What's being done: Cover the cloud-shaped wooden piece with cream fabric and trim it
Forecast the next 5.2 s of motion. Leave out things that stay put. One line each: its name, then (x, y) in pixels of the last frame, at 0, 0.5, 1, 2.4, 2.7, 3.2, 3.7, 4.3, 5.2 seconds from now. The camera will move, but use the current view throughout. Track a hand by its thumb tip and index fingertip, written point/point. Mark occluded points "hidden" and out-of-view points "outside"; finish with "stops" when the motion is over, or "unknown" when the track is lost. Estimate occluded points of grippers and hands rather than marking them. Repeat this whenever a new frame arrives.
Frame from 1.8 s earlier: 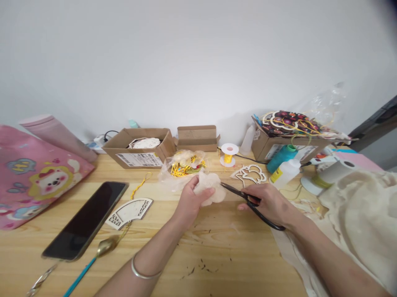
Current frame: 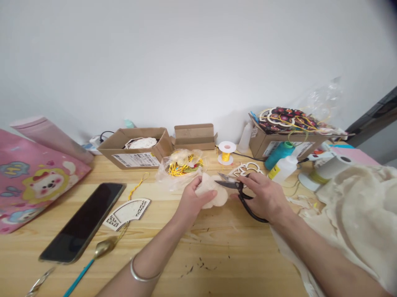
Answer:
black metal scissors: (243, 191) (253, 179) (252, 185) (243, 191) (257, 181) (245, 185) (244, 182) (250, 182) (250, 179)
cloud-shaped wooden piece covered in cream fabric: (212, 191) (213, 192) (215, 194) (218, 199) (215, 196) (220, 201) (217, 192) (223, 188) (207, 180)
left hand: (217, 191)/(212, 179) (218, 193)/(212, 181) (221, 196)/(217, 186) (222, 201)/(223, 192) (220, 199)/(219, 189) (226, 204)/(225, 196) (219, 190)/(218, 186) (206, 178)/(219, 179) (207, 185)/(207, 170)
right hand: (235, 191)/(237, 180) (241, 180)/(244, 172) (242, 186)/(237, 176) (238, 189)/(232, 180) (244, 176)/(245, 168) (231, 190)/(233, 176) (230, 192)/(231, 179) (235, 187)/(235, 176) (243, 180)/(236, 175)

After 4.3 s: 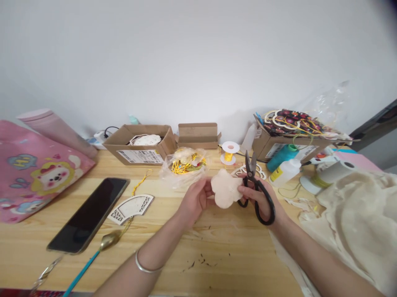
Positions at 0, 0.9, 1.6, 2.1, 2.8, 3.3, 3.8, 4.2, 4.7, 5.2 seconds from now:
black metal scissors: (253, 183) (253, 180) (244, 199) stops
cloud-shaped wooden piece covered in cream fabric: (226, 188) (211, 179) (216, 189) (218, 189) (219, 189) (219, 189) (219, 190) (219, 189) (217, 189) (215, 189)
left hand: (210, 177)/(222, 178) (211, 184)/(211, 170) (220, 187)/(216, 179) (220, 186)/(216, 178) (222, 187)/(217, 178) (222, 187)/(218, 178) (223, 187)/(218, 177) (222, 187)/(218, 177) (221, 188)/(216, 178) (221, 190)/(216, 181)
right hand: (238, 187)/(239, 177) (248, 181)/(239, 176) (236, 201)/(236, 207) (233, 203)/(231, 205) (232, 202)/(231, 206) (233, 199)/(234, 207) (231, 201)/(238, 207) (230, 199)/(237, 207) (238, 200)/(237, 208) (238, 202)/(235, 206)

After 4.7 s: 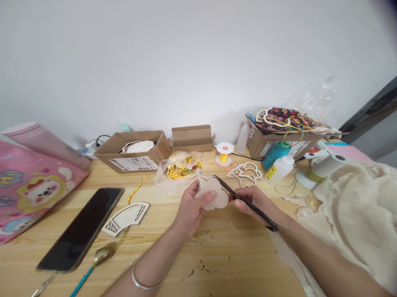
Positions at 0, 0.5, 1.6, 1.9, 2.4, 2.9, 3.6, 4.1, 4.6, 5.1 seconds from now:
black metal scissors: (241, 199) (241, 200) (240, 201) (242, 201) (245, 203) stops
cloud-shaped wooden piece covered in cream fabric: (212, 192) (210, 193) (204, 189) (205, 190) (206, 192) (205, 193) (207, 195) (207, 198) (206, 197) (204, 195)
left hand: (216, 191)/(211, 181) (216, 193)/(211, 184) (209, 185)/(207, 178) (212, 188)/(208, 180) (214, 191)/(210, 181) (213, 192)/(210, 181) (215, 194)/(212, 185) (215, 199)/(212, 189) (213, 199)/(209, 186) (211, 197)/(206, 184)
right hand: (233, 202)/(234, 210) (233, 205)/(232, 208) (234, 203)/(232, 210) (231, 206)/(233, 211) (231, 209)/(240, 213) (234, 207)/(237, 213) (234, 208)/(241, 214) (236, 216)/(247, 215) (241, 217)/(244, 216) (237, 214)/(244, 216)

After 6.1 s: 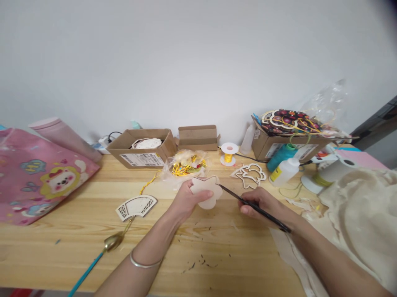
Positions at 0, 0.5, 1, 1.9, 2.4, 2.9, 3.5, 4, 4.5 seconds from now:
black metal scissors: (250, 205) (248, 204) (249, 203) (251, 205) (251, 206) (249, 206) (248, 187) (249, 181) (241, 188)
cloud-shaped wooden piece covered in cream fabric: (207, 191) (207, 191) (207, 192) (209, 194) (208, 196) (207, 195) (213, 189) (220, 179) (201, 173)
left hand: (214, 193)/(210, 182) (215, 193)/(212, 182) (215, 195)/(212, 182) (216, 199)/(214, 186) (216, 201)/(214, 188) (214, 200)/(213, 186) (214, 191)/(222, 188) (217, 190)/(207, 165) (209, 179)/(208, 173)
right hand: (239, 209)/(249, 214) (236, 210)/(249, 213) (245, 220)/(245, 211) (239, 214)/(251, 214) (239, 215)/(253, 216) (241, 217)/(244, 214) (236, 190)/(235, 186) (231, 184)/(236, 176) (228, 191)/(230, 179)

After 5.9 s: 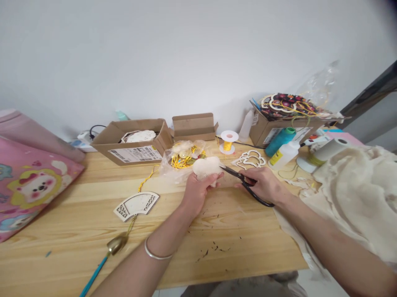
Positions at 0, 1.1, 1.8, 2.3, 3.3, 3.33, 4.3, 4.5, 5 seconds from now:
black metal scissors: (245, 181) (252, 183) (251, 181) (251, 183) (253, 182) (253, 182) (251, 183) (257, 178) (254, 169)
cloud-shaped wooden piece covered in cream fabric: (207, 169) (211, 170) (210, 169) (211, 169) (211, 169) (211, 169) (211, 170) (210, 169) (215, 174)
right hand: (237, 183)/(243, 185) (243, 187)/(250, 188) (241, 191)/(253, 187) (241, 188)/(253, 189) (243, 190)/(252, 187) (243, 190)/(252, 187) (243, 185)/(250, 185) (247, 181)/(254, 181) (241, 174)/(239, 169)

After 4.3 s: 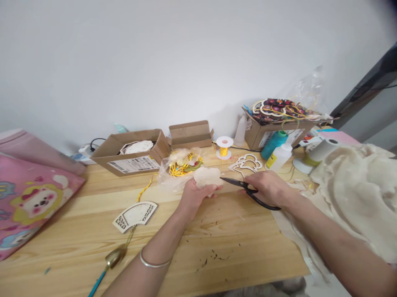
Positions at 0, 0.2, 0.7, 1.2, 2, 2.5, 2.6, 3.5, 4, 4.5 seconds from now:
black metal scissors: (248, 187) (253, 182) (249, 174) (251, 175) (263, 173) (245, 185) (246, 184) (256, 176) (248, 189) (249, 190)
cloud-shaped wooden piece covered in cream fabric: (208, 177) (207, 176) (211, 181) (214, 183) (209, 181) (203, 179) (208, 179) (209, 180) (201, 180) (202, 181)
left hand: (218, 185)/(215, 176) (216, 183)/(213, 174) (219, 183)/(218, 175) (218, 180)/(219, 176) (209, 177)/(205, 170) (205, 177)/(202, 172) (209, 177)/(207, 172) (214, 181)/(208, 172) (209, 179)/(197, 173) (210, 180)/(198, 172)
right hand: (240, 190)/(247, 190) (244, 186)/(251, 186) (236, 179)/(235, 175) (239, 173)/(240, 170) (251, 171)/(243, 168) (233, 188)/(232, 181) (232, 187)/(230, 179) (242, 180)/(239, 168) (236, 195)/(240, 191) (237, 195)/(247, 196)

